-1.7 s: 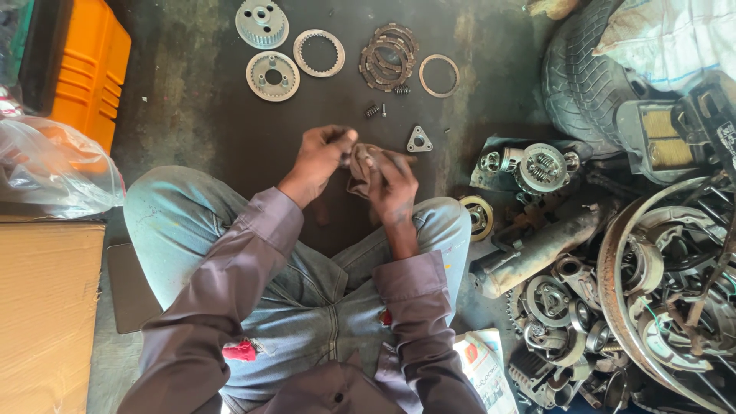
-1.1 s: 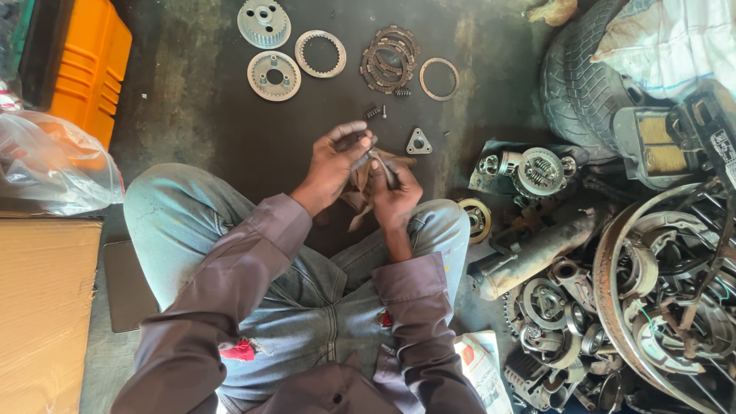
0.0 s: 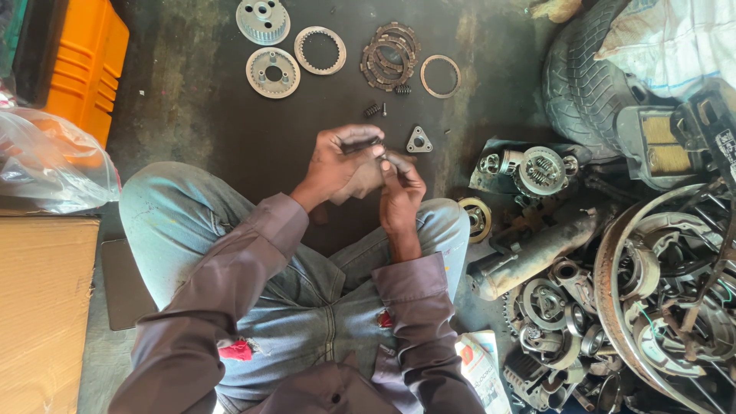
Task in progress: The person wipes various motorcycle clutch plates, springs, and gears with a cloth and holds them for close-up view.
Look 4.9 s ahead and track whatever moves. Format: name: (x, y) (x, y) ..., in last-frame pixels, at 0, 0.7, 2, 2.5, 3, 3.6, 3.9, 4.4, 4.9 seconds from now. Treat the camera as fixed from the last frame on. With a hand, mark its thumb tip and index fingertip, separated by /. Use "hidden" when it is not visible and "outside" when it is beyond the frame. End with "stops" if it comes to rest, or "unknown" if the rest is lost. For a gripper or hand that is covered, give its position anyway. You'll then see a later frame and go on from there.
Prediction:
dark coil spring: (370, 144) (370, 143) (364, 146) (366, 140) (376, 160) (375, 151) (368, 141) (371, 142) (374, 145)
left hand: (379, 151)/(378, 133) (378, 152)/(378, 134) (375, 159)/(375, 139) (376, 151)/(377, 135) (384, 173)/(394, 154) (387, 161)/(387, 143) (377, 151)/(382, 136) stops

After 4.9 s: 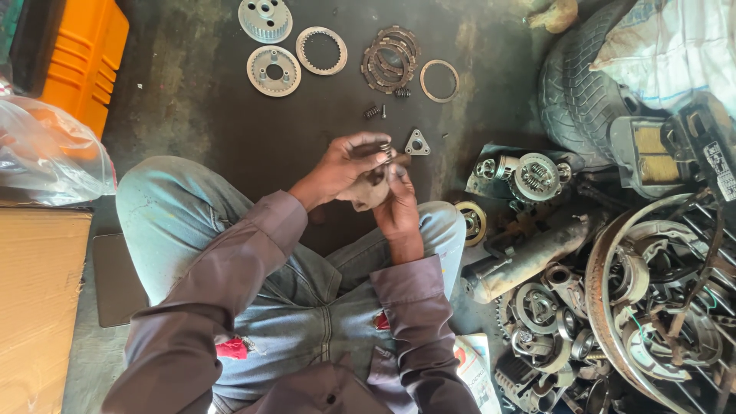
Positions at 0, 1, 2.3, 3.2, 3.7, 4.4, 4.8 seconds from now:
brown cloth rag: (370, 189) (365, 185) (364, 164) (377, 183) (388, 192) (368, 162) (377, 177)
dark coil spring: (381, 149) (352, 137) (383, 171) (379, 170) (392, 164) (385, 159) (386, 154)
left hand: (384, 157)/(389, 142) (359, 129)/(370, 121) (382, 170)/(390, 166) (384, 168)/(391, 153) (388, 165)/(398, 151) (384, 162)/(396, 154) (381, 159)/(389, 145)
right hand: (393, 173)/(391, 167) (389, 171)/(393, 156) (396, 166)/(394, 160) (393, 169)/(394, 163) (421, 164)/(408, 163) (398, 162)/(392, 152) (392, 162)/(391, 150)

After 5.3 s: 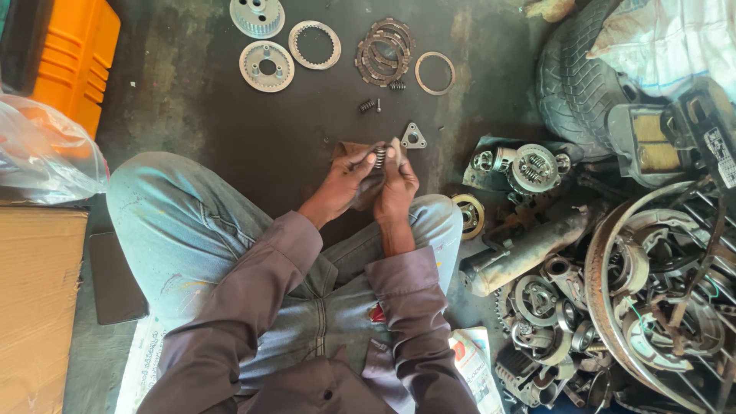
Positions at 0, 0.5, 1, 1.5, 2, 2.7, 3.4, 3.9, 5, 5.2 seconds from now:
brown cloth rag: (368, 170) (357, 181) (362, 176) (370, 176) (377, 173) (373, 162) (384, 174) (379, 175) (381, 168) (372, 169)
dark coil spring: (379, 158) (275, 127) (250, 112) stops
dark coil spring: (367, 106) (367, 106) (367, 106) (368, 103) (369, 115) (344, 156) (371, 180) (378, 181) hidden hidden
left hand: (373, 159)/(385, 148) (296, 121)/(282, 110) (269, 117)/(239, 107) (368, 116)/(375, 101) (368, 116)/(370, 102) (351, 163)/(356, 146) (366, 179)/(376, 162) (367, 187)/(378, 168) (380, 178)/(375, 172) (369, 169)/(369, 183)
right hand: (390, 153)/(388, 142) (382, 161)/(386, 151) (386, 162)/(390, 154) (384, 164)/(389, 167) (419, 161)/(400, 160) (389, 179)/(386, 154) (390, 175)/(386, 166) (385, 169)/(370, 173) (389, 173)/(379, 180) (388, 175)/(378, 185)

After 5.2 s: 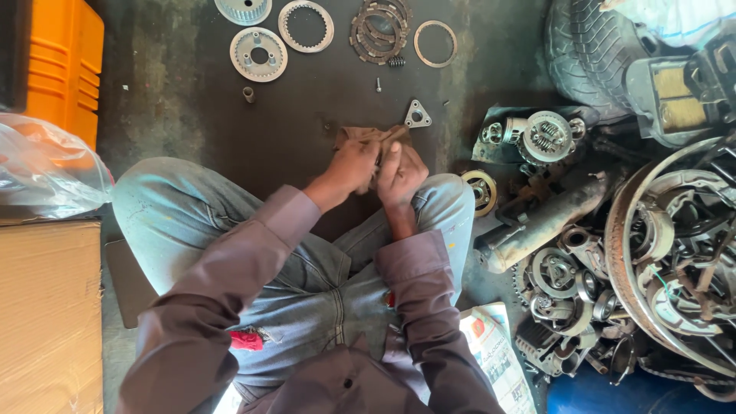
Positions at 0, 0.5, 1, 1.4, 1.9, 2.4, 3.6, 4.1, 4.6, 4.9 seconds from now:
brown cloth rag: (382, 140) (393, 145) (387, 149) (370, 148) (391, 153) (380, 147) (406, 136) (402, 137) (402, 134) (387, 148)
dark coil spring: hidden hidden hidden hidden (383, 149) hidden (395, 120) (386, 124) (381, 117) (381, 134)
left hand: (379, 141)/(380, 155) (389, 151)/(384, 147) (383, 157)/(376, 153) (372, 151)/(368, 146) (390, 130)/(384, 136) (377, 109)/(362, 125) (393, 135)/(388, 112) (387, 134)/(383, 113) (376, 126)/(377, 105) (381, 142)/(389, 124)
right hand: (398, 145)/(388, 156) (400, 146)/(387, 156) (389, 149)/(379, 150) (385, 139)/(381, 154) (415, 138)/(399, 130) (380, 152)/(378, 146) (410, 145)/(409, 128) (405, 139)/(404, 127) (418, 138)/(415, 119) (402, 138)/(387, 126)

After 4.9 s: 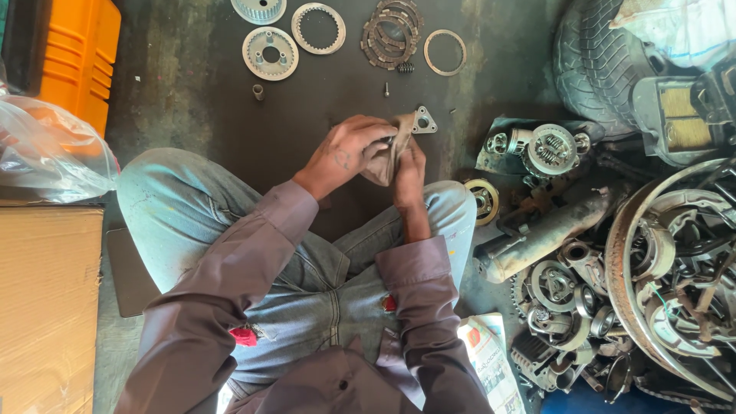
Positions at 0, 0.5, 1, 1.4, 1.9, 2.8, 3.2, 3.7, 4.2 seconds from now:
brown cloth rag: (390, 154) (394, 153) (395, 149) (379, 142) (387, 140) (396, 148) (392, 141) (399, 151) (378, 159)
left hand: (385, 148)/(393, 130) (393, 160)/(382, 148) (385, 164)/(381, 153) (386, 144)/(383, 152) (388, 150)/(381, 154) (397, 162)/(385, 158) (380, 141)/(383, 148) (397, 159)/(391, 158) (388, 143)/(382, 144)
right hand: (405, 145)/(391, 132) (405, 146)/(387, 145) (391, 149)/(374, 148) (395, 149)/(388, 160) (397, 147)/(386, 157) (398, 150)/(385, 147) (396, 143)/(390, 153) (398, 153)/(384, 151) (403, 137)/(389, 144)

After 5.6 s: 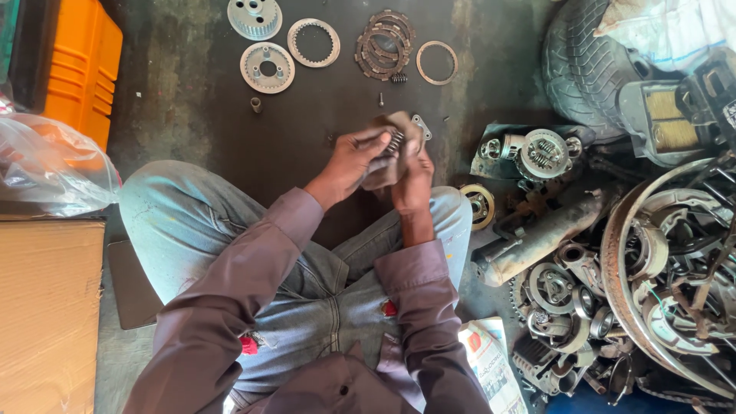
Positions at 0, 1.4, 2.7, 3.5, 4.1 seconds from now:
dark coil spring: (393, 141) (393, 141) (381, 146) (361, 118) (383, 135)
left hand: (384, 138)/(394, 133) (383, 145)/(392, 151) (384, 147)/(385, 165) (367, 131)/(364, 115) (378, 146)/(388, 123)
right hand: (414, 146)/(403, 133) (401, 153)/(399, 139) (398, 152)/(391, 146) (418, 150)/(409, 137) (413, 147)/(405, 136)

